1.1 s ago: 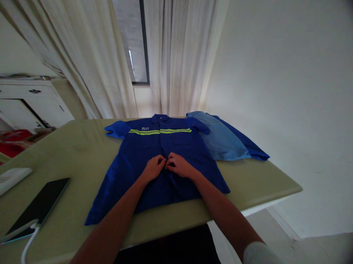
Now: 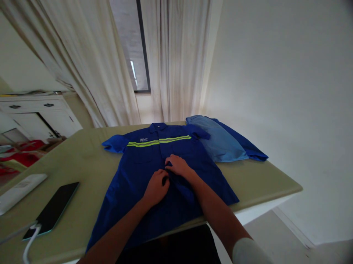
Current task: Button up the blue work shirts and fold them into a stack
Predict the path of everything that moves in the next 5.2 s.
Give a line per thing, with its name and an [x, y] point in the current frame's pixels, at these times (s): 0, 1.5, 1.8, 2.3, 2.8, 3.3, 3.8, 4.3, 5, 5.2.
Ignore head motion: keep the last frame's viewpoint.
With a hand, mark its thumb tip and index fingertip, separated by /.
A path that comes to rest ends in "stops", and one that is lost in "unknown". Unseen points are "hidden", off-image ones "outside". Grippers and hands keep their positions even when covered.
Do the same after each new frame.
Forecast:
dark blue work shirt with yellow reflective stripe: [164, 166] [164, 164] [164, 164] [165, 175] stops
left hand: [167, 178]/[170, 178] [164, 159]/[165, 156] [163, 161]/[163, 157] [168, 180]/[168, 170] [158, 162]/[160, 157] [159, 158]/[161, 153] [160, 154]/[161, 154] [163, 155]/[164, 152] [166, 163]/[167, 155] [164, 164]/[165, 156]
right hand: [166, 167]/[165, 164] [166, 161]/[168, 161] [170, 159]/[168, 159] [168, 162]/[165, 159] [164, 161]/[164, 159] [163, 160]/[163, 159] [163, 157]/[164, 158] [164, 157]/[166, 158] [170, 149]/[170, 146] [165, 153]/[164, 152]

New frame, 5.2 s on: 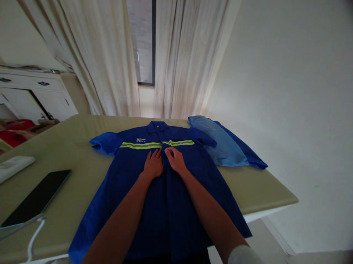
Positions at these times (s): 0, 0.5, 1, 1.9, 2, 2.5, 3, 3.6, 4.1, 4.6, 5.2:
dark blue work shirt with yellow reflective stripe: [164, 175] [163, 166] [161, 161] [159, 168] [159, 169] [159, 169] [160, 166] stops
left hand: [163, 161]/[165, 153] [161, 153]/[162, 145] [157, 146]/[160, 139] [161, 149]/[162, 143] [161, 149]/[161, 144] [154, 151]/[159, 145] [151, 151]/[157, 142] [157, 150]/[160, 149] stops
right hand: [167, 150]/[165, 149] [164, 146]/[162, 146] [158, 149]/[161, 152] [141, 246]/[139, 203] [141, 250]/[139, 205] [139, 214]/[147, 198] [163, 151]/[162, 144] [160, 152]/[161, 148] [164, 148]/[164, 148] stops

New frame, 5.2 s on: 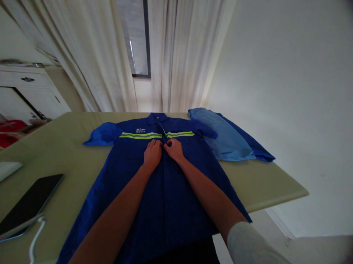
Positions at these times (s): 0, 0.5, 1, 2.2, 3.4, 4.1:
right hand: [165, 145]/[166, 145] [164, 146]/[164, 145] [164, 145]/[163, 145] [163, 146]/[162, 146] [169, 144]/[165, 143] [161, 164]/[167, 157]

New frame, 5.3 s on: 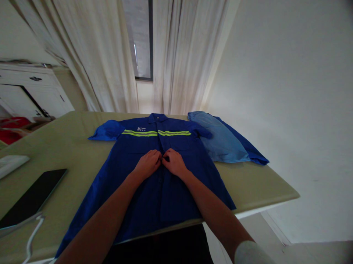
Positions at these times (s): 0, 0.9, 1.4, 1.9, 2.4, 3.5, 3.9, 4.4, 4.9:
dark blue work shirt with yellow reflective stripe: [162, 158] [161, 157] [161, 157] [161, 156] [162, 151] stops
left hand: [159, 159]/[160, 160] [158, 159]/[159, 158] [159, 161]/[160, 160] [160, 159]/[159, 158] [161, 150]/[162, 145] [160, 171]/[161, 170] [160, 170]/[161, 170] [160, 170]/[163, 165] [160, 167]/[161, 168]
right hand: [162, 159]/[163, 160] [162, 159]/[162, 158] [163, 158]/[162, 159] [162, 159]/[161, 157] [164, 168]/[164, 163] [163, 168]/[165, 167] [167, 167]/[164, 168] [166, 170]/[164, 168] [164, 170]/[163, 168]

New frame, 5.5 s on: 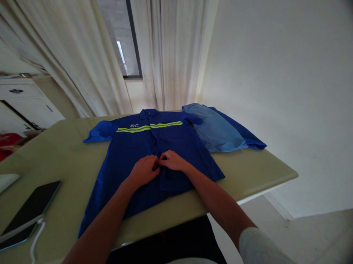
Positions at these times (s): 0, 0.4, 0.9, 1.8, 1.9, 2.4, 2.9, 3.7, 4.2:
dark blue work shirt with yellow reflective stripe: [158, 149] [157, 149] [156, 163] [156, 175] [156, 175] [156, 174] [153, 173] stops
left hand: [158, 167]/[157, 166] [157, 161]/[159, 157] [159, 185]/[164, 170] [143, 138]/[143, 137] [137, 135]/[133, 132] [134, 134]/[128, 130] [123, 132]/[123, 129] [118, 131]/[121, 130] [128, 127]/[129, 129]
right hand: [160, 162]/[160, 163] [162, 156]/[158, 149] [153, 187]/[155, 167] [150, 151]/[152, 141] [150, 150]/[152, 141] [152, 140]/[156, 136] [178, 124]/[179, 123] [182, 127]/[182, 125] [183, 131]/[182, 128]

